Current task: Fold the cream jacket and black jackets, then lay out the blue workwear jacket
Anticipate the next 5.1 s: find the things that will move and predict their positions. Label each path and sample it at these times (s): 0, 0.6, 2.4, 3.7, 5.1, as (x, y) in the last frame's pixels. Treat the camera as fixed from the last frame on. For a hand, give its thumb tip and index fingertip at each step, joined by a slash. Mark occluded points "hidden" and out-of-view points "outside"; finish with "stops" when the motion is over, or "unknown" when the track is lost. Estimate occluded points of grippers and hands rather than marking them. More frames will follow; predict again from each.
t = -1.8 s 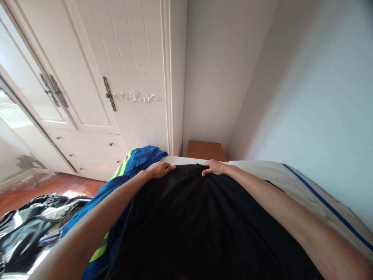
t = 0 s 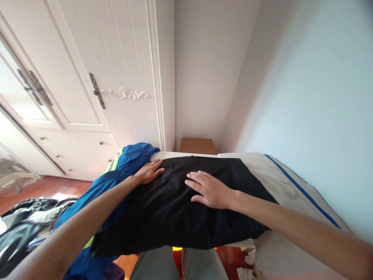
black jacket: (186, 204) (192, 201) (199, 208) (200, 201) (189, 206)
left hand: (164, 170)/(164, 161) (150, 177)/(149, 172) (127, 234)/(115, 236) (146, 195)/(135, 199) (169, 177)/(166, 164)
right hand: (192, 199)/(185, 182) (295, 221)/(284, 231) (261, 202)/(267, 201) (244, 173)/(251, 173) (198, 171)/(200, 160)

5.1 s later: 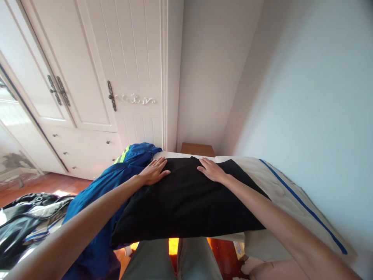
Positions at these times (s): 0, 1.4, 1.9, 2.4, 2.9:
left hand: (170, 170)/(168, 160) (183, 160)/(183, 161) (178, 154)/(178, 156) (180, 152)/(179, 152) (163, 186)/(168, 174)
right hand: (196, 166)/(198, 159) (191, 163)/(193, 157) (200, 157)/(200, 159) (192, 157)/(191, 152) (190, 162)/(189, 156)

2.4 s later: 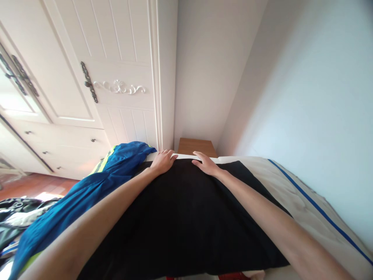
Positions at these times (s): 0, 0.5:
left hand: (177, 155)/(176, 154) (156, 206)/(163, 186)

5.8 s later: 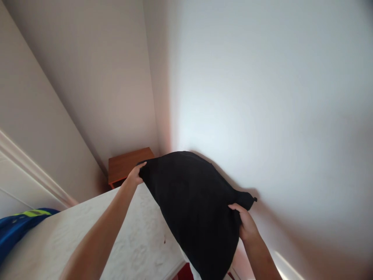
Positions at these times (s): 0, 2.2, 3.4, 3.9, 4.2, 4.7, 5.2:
black jacket: (197, 204) (187, 191) (191, 197) (193, 202) (194, 205) (199, 205) (195, 204)
right hand: (228, 202)/(227, 200) (174, 156)/(172, 156) (183, 151)/(184, 157) (172, 158)/(173, 158) (174, 157)/(176, 160) (176, 167)/(174, 162) (194, 164)/(193, 161)

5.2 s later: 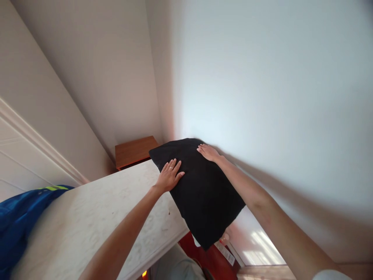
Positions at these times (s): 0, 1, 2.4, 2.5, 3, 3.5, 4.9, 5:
left hand: (183, 172)/(181, 161) (221, 229)/(219, 201) (213, 215)/(205, 190) stops
right hand: (196, 149)/(196, 146) (212, 186)/(205, 174) (156, 164)/(155, 156) (154, 160)/(154, 153) (146, 161)/(147, 155) (146, 166)/(144, 159) (198, 159)/(200, 150) (197, 158)/(200, 150)

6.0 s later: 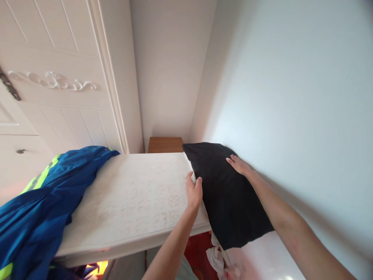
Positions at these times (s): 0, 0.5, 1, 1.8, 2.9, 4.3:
black jacket: (224, 191) (227, 193) (229, 191) (227, 184) (236, 190) (232, 186)
left hand: (198, 177)/(194, 172) (203, 169)/(195, 165) (203, 169)/(196, 164) (204, 176)/(200, 167) (226, 197)/(224, 184) (226, 197)/(222, 184)
right hand: (227, 159)/(230, 156) (227, 159)/(229, 156) (213, 159)/(215, 153) (229, 205)/(226, 188) (243, 244)/(231, 241) (226, 245)/(227, 263)

